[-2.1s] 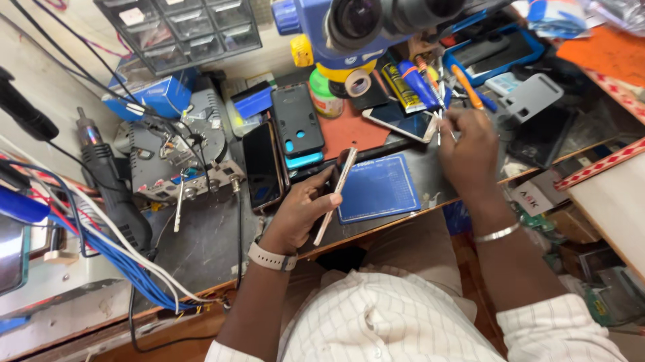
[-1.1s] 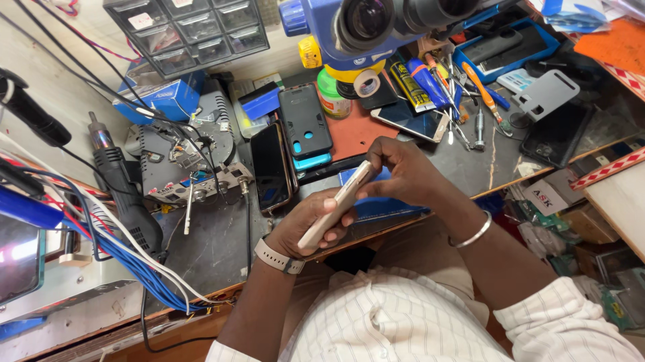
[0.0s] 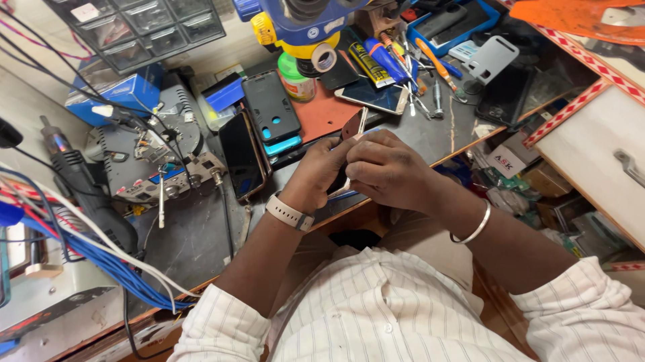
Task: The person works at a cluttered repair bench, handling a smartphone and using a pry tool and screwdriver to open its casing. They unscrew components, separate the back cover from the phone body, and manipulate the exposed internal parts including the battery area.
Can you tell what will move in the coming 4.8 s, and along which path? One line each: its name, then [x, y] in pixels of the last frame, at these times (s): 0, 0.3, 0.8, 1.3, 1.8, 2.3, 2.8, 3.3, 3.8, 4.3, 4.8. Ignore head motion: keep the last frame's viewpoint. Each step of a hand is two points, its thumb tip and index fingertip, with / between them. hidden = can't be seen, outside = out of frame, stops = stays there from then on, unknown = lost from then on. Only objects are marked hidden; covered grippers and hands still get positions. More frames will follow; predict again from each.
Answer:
smartphone body with black screen: [352, 146] [362, 144] [360, 147] [356, 132] [335, 138] [330, 142] [321, 136] [308, 143] [279, 137] [296, 139] [301, 143]
gold phone back cover: [355, 147] [364, 145] [362, 147] [357, 132] [339, 135] [332, 139] [322, 131] [311, 136] [282, 132] [299, 134] [303, 139]
small blue work mat: [356, 159] [356, 159] [356, 159] [356, 159] [356, 159] [356, 159] [356, 159] [356, 159] [356, 161] [346, 172] [333, 171]
left hand: [355, 137]/[362, 149] [360, 135]/[370, 143] [357, 133]/[367, 146] [351, 122]/[359, 136] [326, 127]/[339, 135] [318, 132]/[335, 138] [313, 125]/[323, 131] [303, 134]/[309, 139] [274, 133]/[280, 127] [289, 132]/[295, 132] [290, 138]/[305, 139]
right hand: [349, 185]/[353, 177] [351, 184]/[353, 176] [347, 185]/[349, 181] [357, 186]/[350, 173] [369, 169]/[361, 154] [367, 168]/[361, 156] [360, 162]/[353, 151] [350, 164]/[345, 158] [331, 202]/[330, 156] [329, 207]/[321, 162] [341, 167]/[332, 157]

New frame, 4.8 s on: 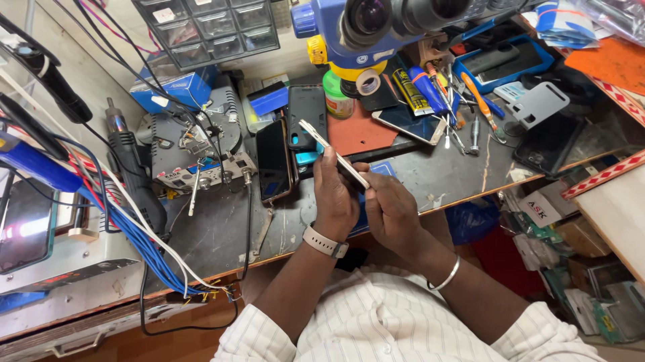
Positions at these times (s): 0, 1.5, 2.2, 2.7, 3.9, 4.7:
smartphone body with black screen: [335, 158] [352, 160] [355, 161] [353, 157] [353, 157] [358, 162]
gold phone back cover: [337, 155] [355, 155] [358, 157] [355, 155] [360, 154] [363, 159]
left hand: [324, 152]/[338, 155] [340, 148]/[358, 155] [342, 147]/[361, 156] [338, 145]/[361, 154] [386, 180]/[354, 142] [365, 193]/[352, 140]
right hand: [370, 188]/[363, 177] [388, 187]/[385, 175] [389, 194]/[388, 176] [389, 194]/[383, 173] [393, 190]/[382, 175] [395, 195]/[384, 174]

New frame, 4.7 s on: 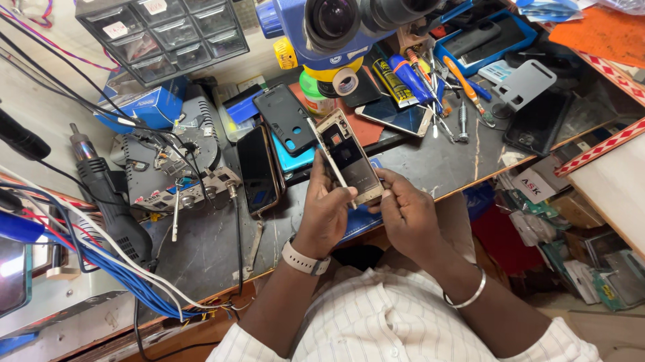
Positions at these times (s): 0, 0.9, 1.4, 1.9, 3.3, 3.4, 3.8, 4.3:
smartphone body with black screen: [344, 161] [356, 188] [358, 186] [358, 183] [291, 197] [294, 201] [296, 200] [301, 198]
gold phone back cover: [349, 158] [360, 192] [362, 193] [364, 189] [368, 182] stops
left hand: [354, 193]/[335, 139] [344, 205]/[358, 172] [334, 204]/[357, 176] [327, 208]/[351, 176] [281, 206]/[295, 190] [284, 209]/[297, 193] [286, 210]/[298, 193] [294, 207]/[303, 189]
right hand: [386, 191]/[372, 170] [364, 201]/[360, 165] [363, 204]/[362, 171] [366, 201]/[366, 162] [404, 186]/[408, 161] [386, 185]/[391, 170] [335, 189]/[338, 183] [366, 189]/[370, 184]

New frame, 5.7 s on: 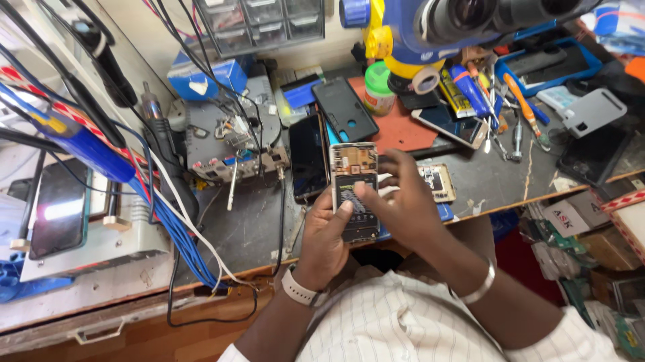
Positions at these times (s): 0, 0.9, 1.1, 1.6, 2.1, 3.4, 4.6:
smartphone body with black screen: [355, 191] [380, 197] [381, 200] [383, 203] stops
left hand: [348, 201]/[357, 176] [391, 219]/[380, 169] [390, 223]/[379, 170] [391, 230]/[377, 175] stops
right hand: [359, 189]/[379, 161] [404, 205]/[396, 195] [405, 207]/[393, 195] [407, 213]/[395, 201] [406, 213]/[391, 198] [406, 214]/[391, 202] [408, 214]/[393, 204]

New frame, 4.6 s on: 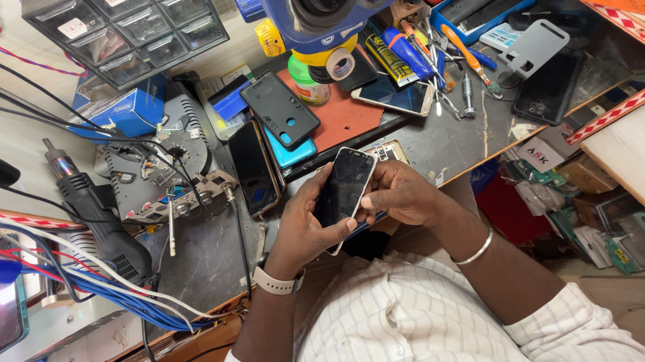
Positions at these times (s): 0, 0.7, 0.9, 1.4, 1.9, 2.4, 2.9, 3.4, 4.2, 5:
smartphone body with black screen: [343, 197] [340, 195] [338, 193] [327, 188] [328, 186] [329, 185] [335, 181] stops
left hand: [354, 222]/[330, 166] [357, 222]/[325, 165] [360, 225]/[320, 162] [348, 214]/[308, 159] [349, 212]/[306, 157] [352, 210]/[306, 155] [350, 200]/[319, 158] [346, 203]/[329, 156] [355, 198]/[349, 191] [356, 206]/[352, 200]
right hand: [369, 200]/[354, 191] [366, 196]/[354, 188] [364, 195]/[355, 190] [380, 179]/[378, 176] [374, 182]/[373, 175] [379, 172]/[373, 163] [405, 172]/[400, 166] [384, 176]/[382, 160] [367, 196]/[365, 185] [364, 202]/[363, 196]

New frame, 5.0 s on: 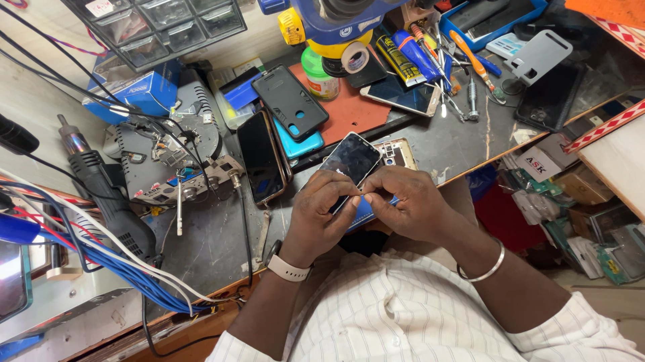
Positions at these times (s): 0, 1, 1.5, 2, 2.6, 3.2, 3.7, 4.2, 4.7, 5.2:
smartphone body with black screen: [341, 173] [341, 173] [343, 174] [341, 154] [335, 128] stops
gold phone back cover: [379, 164] [379, 164] [379, 164] [379, 164] [366, 178] [367, 174] [364, 176] [370, 174] [366, 172] [362, 168]
black phone case: [290, 103] [290, 103] [290, 103] [290, 103] [278, 90] stops
left hand: [360, 200]/[357, 194] [359, 201]/[355, 194] [354, 209]/[318, 154] [348, 184]/[313, 139] [346, 157]/[319, 111] [362, 202]/[354, 197] [365, 203]/[354, 197] [360, 199]/[350, 194] [357, 197]/[335, 160] [349, 183]/[337, 165]
right hand: [368, 197]/[367, 191] [368, 200]/[368, 193] [412, 168]/[414, 163] [399, 178]/[399, 171] [397, 187]/[394, 181] [397, 190]/[395, 183] [394, 197]/[392, 187] [399, 196]/[392, 192] [397, 183]/[387, 175] [395, 180]/[391, 176]

